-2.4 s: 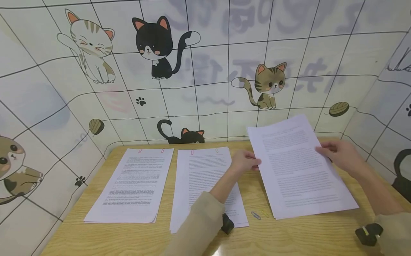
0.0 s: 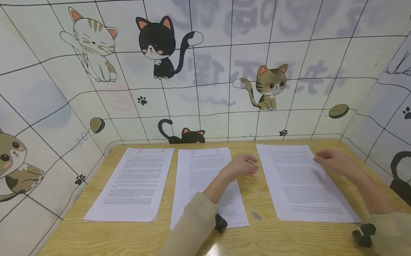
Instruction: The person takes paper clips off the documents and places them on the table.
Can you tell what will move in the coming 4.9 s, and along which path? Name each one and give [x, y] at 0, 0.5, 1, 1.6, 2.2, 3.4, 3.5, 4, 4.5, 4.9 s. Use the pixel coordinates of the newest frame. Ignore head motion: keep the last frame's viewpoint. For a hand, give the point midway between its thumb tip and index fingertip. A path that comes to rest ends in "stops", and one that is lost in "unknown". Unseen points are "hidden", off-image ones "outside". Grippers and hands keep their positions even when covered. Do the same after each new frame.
yellow paper clip: [218, 151] [218, 151] [218, 151] [218, 151] [218, 151] [220, 153] [221, 152] [221, 140] [219, 136] [221, 132]
pink paper clip: [193, 151] [193, 151] [193, 151] [193, 151] [193, 151] [195, 152] [196, 150] [193, 141] [189, 138] [188, 134]
left hand: [261, 166] [244, 160] [221, 153] [200, 156] [183, 159] [186, 166] [186, 165] [184, 160] stops
right hand: [320, 156] [299, 150] [272, 150] [253, 153] [242, 160] [235, 165] [235, 165] [235, 163] [235, 160] [236, 160]

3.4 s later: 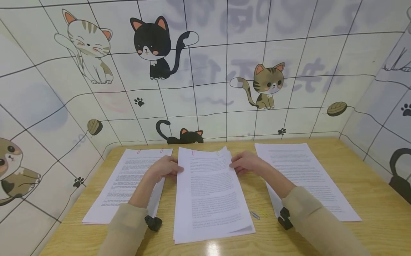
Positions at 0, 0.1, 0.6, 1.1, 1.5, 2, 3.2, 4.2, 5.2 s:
stack of printed white papers: [209, 192] [209, 191] [207, 185] [206, 184] [205, 184] [207, 184] [206, 186] [205, 189] [205, 191]
yellow paper clip: [218, 153] [219, 152] [219, 140] [216, 136] [219, 132] [224, 131] [230, 138] [233, 142] [242, 136]
pink paper clip: [193, 152] [194, 150] [190, 141] [187, 138] [185, 135] [187, 133] [192, 138] stops
left hand: [184, 167] [184, 166] [182, 161] stops
right hand: [233, 165] [233, 165] [233, 163] [233, 160] [234, 160] [239, 160] [238, 138] [235, 140] [246, 133]

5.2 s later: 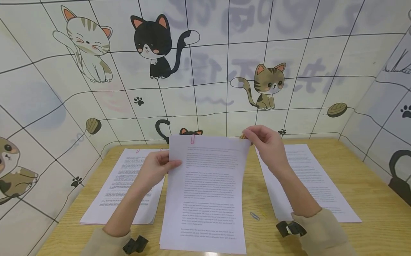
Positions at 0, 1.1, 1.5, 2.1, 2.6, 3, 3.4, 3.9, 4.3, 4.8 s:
yellow paper clip: [243, 137] [254, 153] [256, 168] [260, 187] [262, 200] [263, 204] stops
right hand: [247, 134] [256, 152] [257, 165] [261, 184] [264, 197] [264, 201] [262, 202] [263, 189] [262, 175] [257, 158]

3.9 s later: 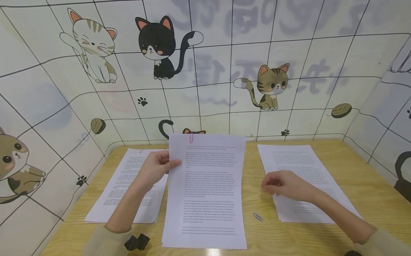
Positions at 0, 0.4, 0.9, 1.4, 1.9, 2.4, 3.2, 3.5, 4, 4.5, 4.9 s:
pink paper clip: [191, 138] [192, 138] [191, 139] [192, 139] [194, 141] [197, 143] [202, 147] stops
left hand: [184, 161] [184, 161] [184, 161] [184, 161] [185, 162] [186, 163] [189, 165] stops
right hand: [266, 190] [265, 176] [259, 159] [252, 149] [239, 144] [223, 142] [209, 143] stops

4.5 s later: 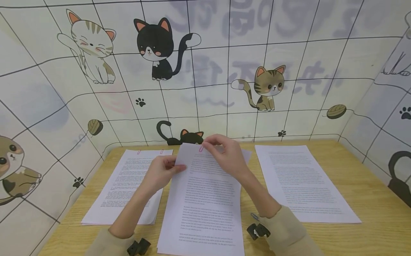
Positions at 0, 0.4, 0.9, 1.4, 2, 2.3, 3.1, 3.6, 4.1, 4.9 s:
pink paper clip: [202, 148] [202, 147] [202, 147] [205, 143] [215, 138] [222, 140] [245, 152] [252, 162] [257, 176] [258, 205]
right hand: [205, 145] [206, 144] [206, 143] [209, 140] [219, 135] [225, 136] [246, 148] [254, 159] [257, 176] [261, 208]

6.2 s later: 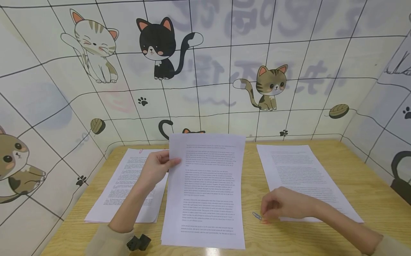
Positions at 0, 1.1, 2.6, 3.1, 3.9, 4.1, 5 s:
stack of printed white papers: [204, 189] [206, 186] [213, 176] [213, 166] [210, 168] [210, 169] [210, 178]
right hand: [267, 217] [253, 163] [245, 157] [245, 152] [241, 156] [241, 157] [239, 165]

